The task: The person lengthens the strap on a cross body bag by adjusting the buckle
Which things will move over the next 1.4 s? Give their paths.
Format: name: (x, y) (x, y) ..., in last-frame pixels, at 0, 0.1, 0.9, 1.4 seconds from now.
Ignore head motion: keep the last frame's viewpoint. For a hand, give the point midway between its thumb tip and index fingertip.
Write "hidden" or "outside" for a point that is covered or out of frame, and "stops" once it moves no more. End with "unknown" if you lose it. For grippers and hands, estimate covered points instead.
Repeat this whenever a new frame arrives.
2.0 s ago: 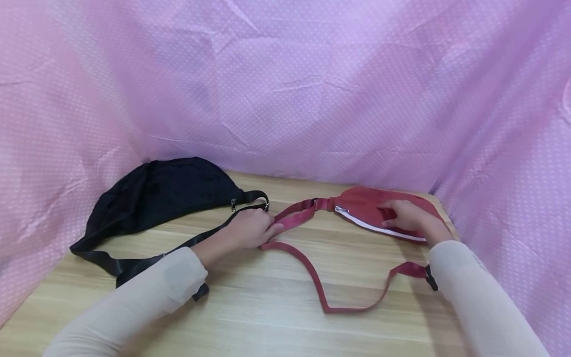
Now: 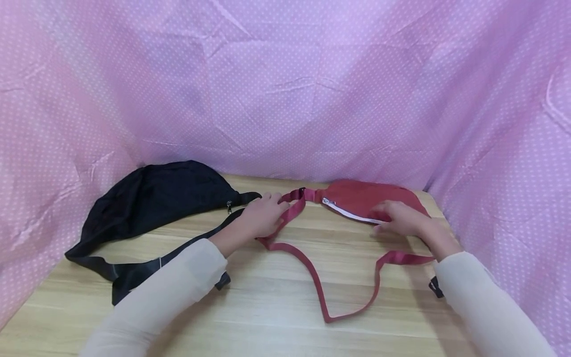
left hand: (284, 215) (283, 216) (270, 252) (293, 258)
right hand: (372, 224) (369, 227) (389, 282) (404, 294)

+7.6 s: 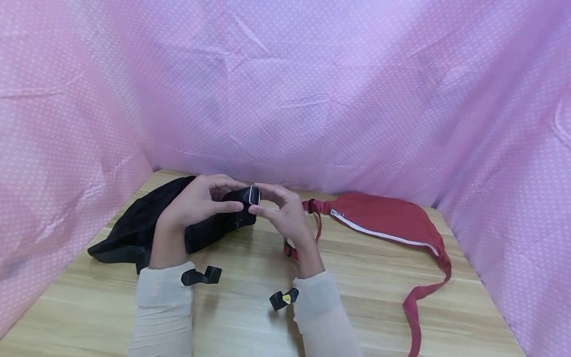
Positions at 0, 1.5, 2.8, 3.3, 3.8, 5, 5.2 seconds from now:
left hand: (240, 197) (236, 199) (233, 190) (234, 193) (239, 195) (250, 188) (252, 186)

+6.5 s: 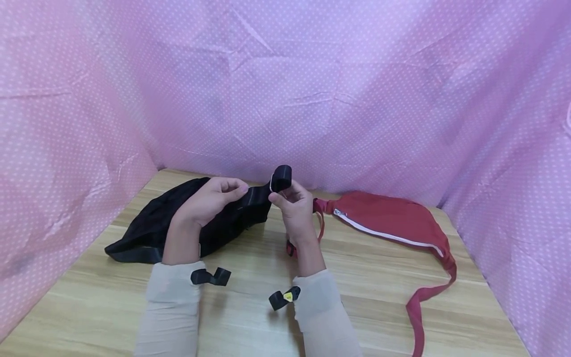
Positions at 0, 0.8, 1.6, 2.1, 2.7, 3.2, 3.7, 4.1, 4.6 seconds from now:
left hand: (243, 193) (251, 189) (257, 180) (247, 195) (248, 194) (252, 193) (256, 185) (255, 179) (249, 186)

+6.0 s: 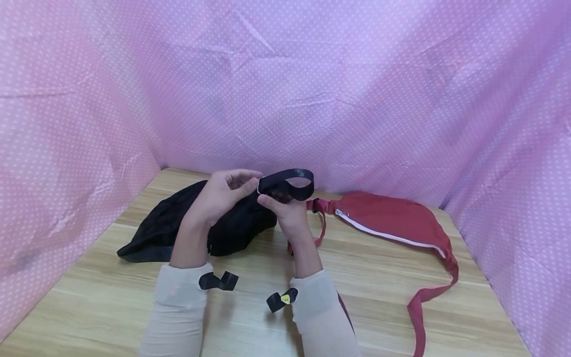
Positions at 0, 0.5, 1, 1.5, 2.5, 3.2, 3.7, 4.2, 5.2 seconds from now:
left hand: (257, 179) (256, 187) (247, 176) (242, 170) (238, 166) (240, 172) (237, 170) (234, 169) (249, 188)
right hand: (261, 188) (260, 186) (254, 191) (249, 193) (255, 189) (253, 197) (246, 214) (249, 206) (252, 193)

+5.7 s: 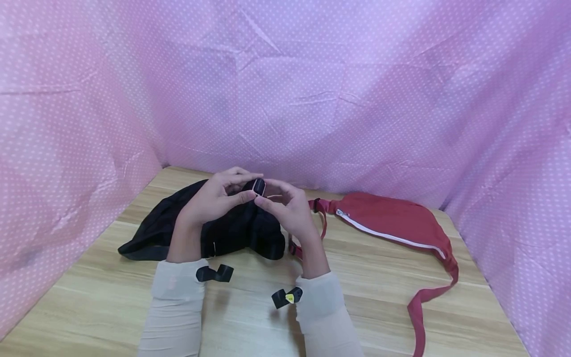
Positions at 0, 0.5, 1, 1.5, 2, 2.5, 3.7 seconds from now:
left hand: (255, 186) (244, 189) (242, 195) (240, 200) (241, 199) (244, 195) (242, 200)
right hand: (256, 190) (262, 187) (258, 191) (253, 199) (263, 191) (260, 193) (269, 185)

